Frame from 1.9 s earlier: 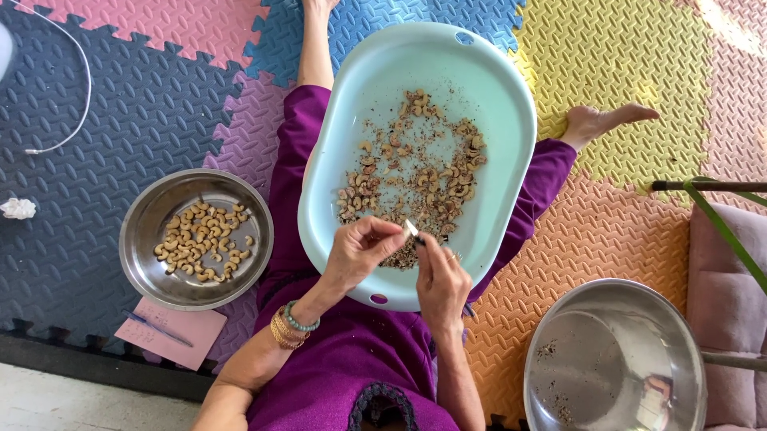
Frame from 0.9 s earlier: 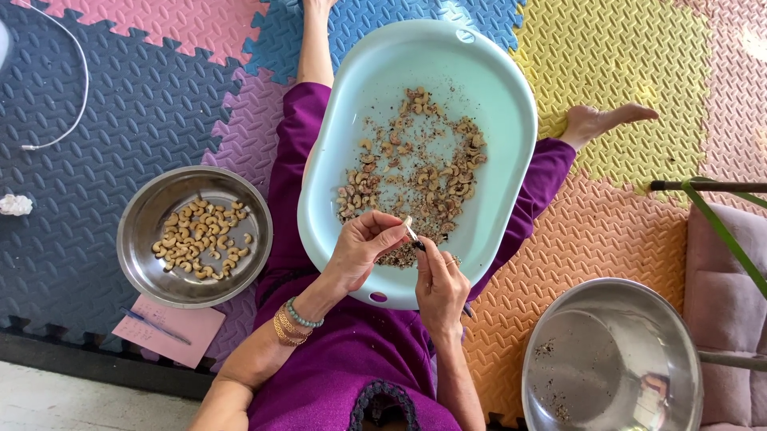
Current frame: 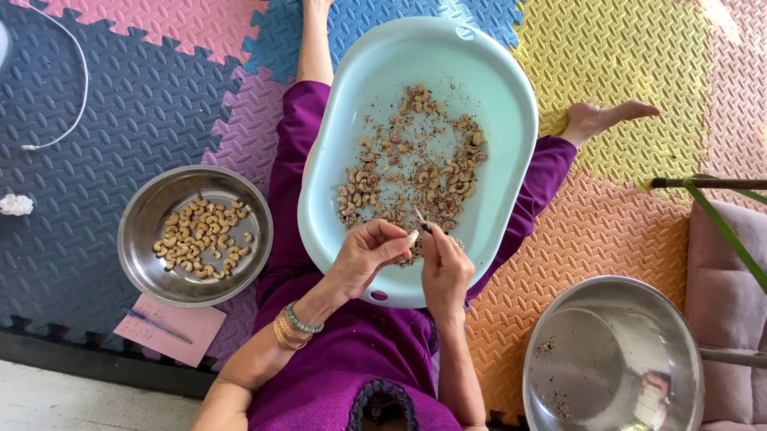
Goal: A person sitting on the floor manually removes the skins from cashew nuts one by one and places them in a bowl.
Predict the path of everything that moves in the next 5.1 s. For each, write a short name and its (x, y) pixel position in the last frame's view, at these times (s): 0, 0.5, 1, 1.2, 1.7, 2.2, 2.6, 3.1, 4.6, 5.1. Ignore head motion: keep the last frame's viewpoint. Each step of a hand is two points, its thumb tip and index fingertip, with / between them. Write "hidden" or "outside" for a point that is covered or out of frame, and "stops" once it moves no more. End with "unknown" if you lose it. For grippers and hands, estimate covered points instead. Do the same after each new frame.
small black-handled knife: (427, 229) (431, 237) (429, 246) (432, 243) (432, 243) (424, 250) (423, 249) (422, 247) (423, 230) (415, 244)
cashew nut: (412, 238) (415, 238) (412, 234) (417, 239) (414, 237) (409, 224) (410, 224) (409, 222) (408, 227) (405, 220)
left hand: (406, 241)/(405, 234) (407, 241)/(411, 234) (399, 230)/(406, 227) (407, 239)/(412, 234) (408, 242)/(412, 237) (400, 229)/(406, 223) (401, 229)/(407, 223) (400, 226)/(406, 220) (401, 231)/(406, 226) (396, 226)/(403, 220)
right hand: (428, 236)/(424, 223) (422, 238)/(418, 226) (426, 248)/(422, 238) (426, 244)/(421, 234) (419, 240)/(421, 227) (425, 256)/(422, 243) (425, 256)/(421, 243) (424, 252)/(422, 239) (426, 239)/(426, 226) (416, 251)/(414, 240)

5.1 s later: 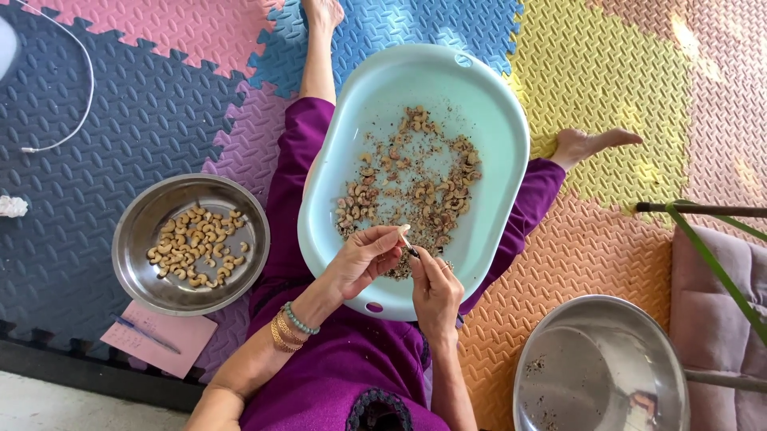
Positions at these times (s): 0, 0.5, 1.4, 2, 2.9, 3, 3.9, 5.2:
small black-handled knife: (413, 253) (414, 252) (432, 249) (418, 259) (418, 257) (417, 256) (417, 255) (421, 247)
cashew nut: (404, 229) (403, 229) (410, 243) (405, 238) (407, 238) (406, 239) (404, 235) (410, 244)
left hand: (395, 234)/(402, 229) (393, 235)/(400, 231) (406, 252)/(410, 239) (406, 246)/(404, 235) (406, 247)/(403, 238) (406, 249)/(403, 239) (403, 247)/(401, 232) (405, 255)/(405, 246)

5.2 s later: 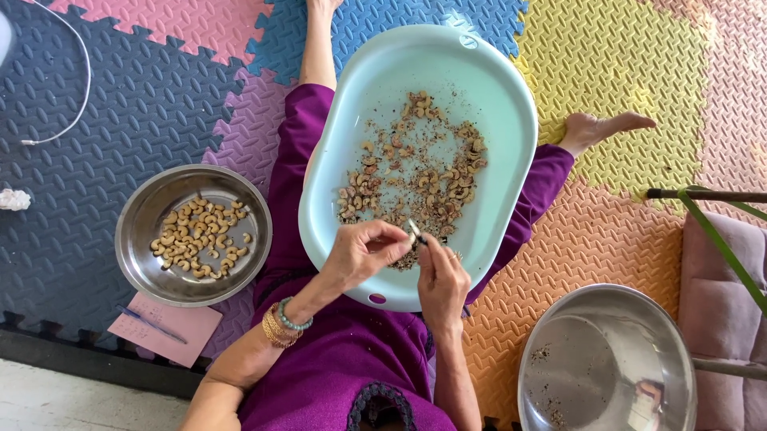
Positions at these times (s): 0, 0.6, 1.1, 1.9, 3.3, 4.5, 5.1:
left hand: (406, 249)/(406, 240) (404, 243)/(403, 231) (405, 241)/(406, 227) (401, 238)/(400, 220) (405, 241)/(400, 232) stops

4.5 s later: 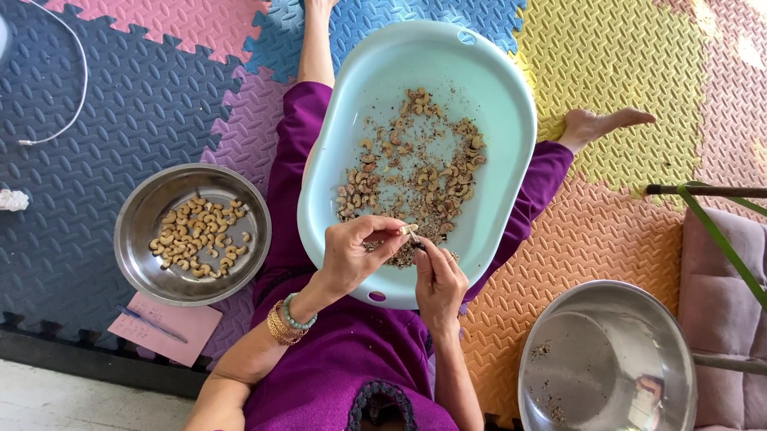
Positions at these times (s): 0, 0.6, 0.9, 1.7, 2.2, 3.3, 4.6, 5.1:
small black-handled knife: (421, 245) (424, 240) (440, 242) (432, 241) (427, 242) (423, 249) stops
left hand: (404, 241)/(403, 228) (402, 235)/(399, 226) (395, 221)/(398, 220) (392, 217)/(400, 217) (398, 223)/(406, 221) (409, 239)/(410, 232) stops
right hand: (422, 251)/(418, 240) (426, 245)/(426, 231) (438, 244)/(434, 234) (430, 247)/(424, 236) (424, 246)/(421, 234) (425, 255)/(423, 244) stops

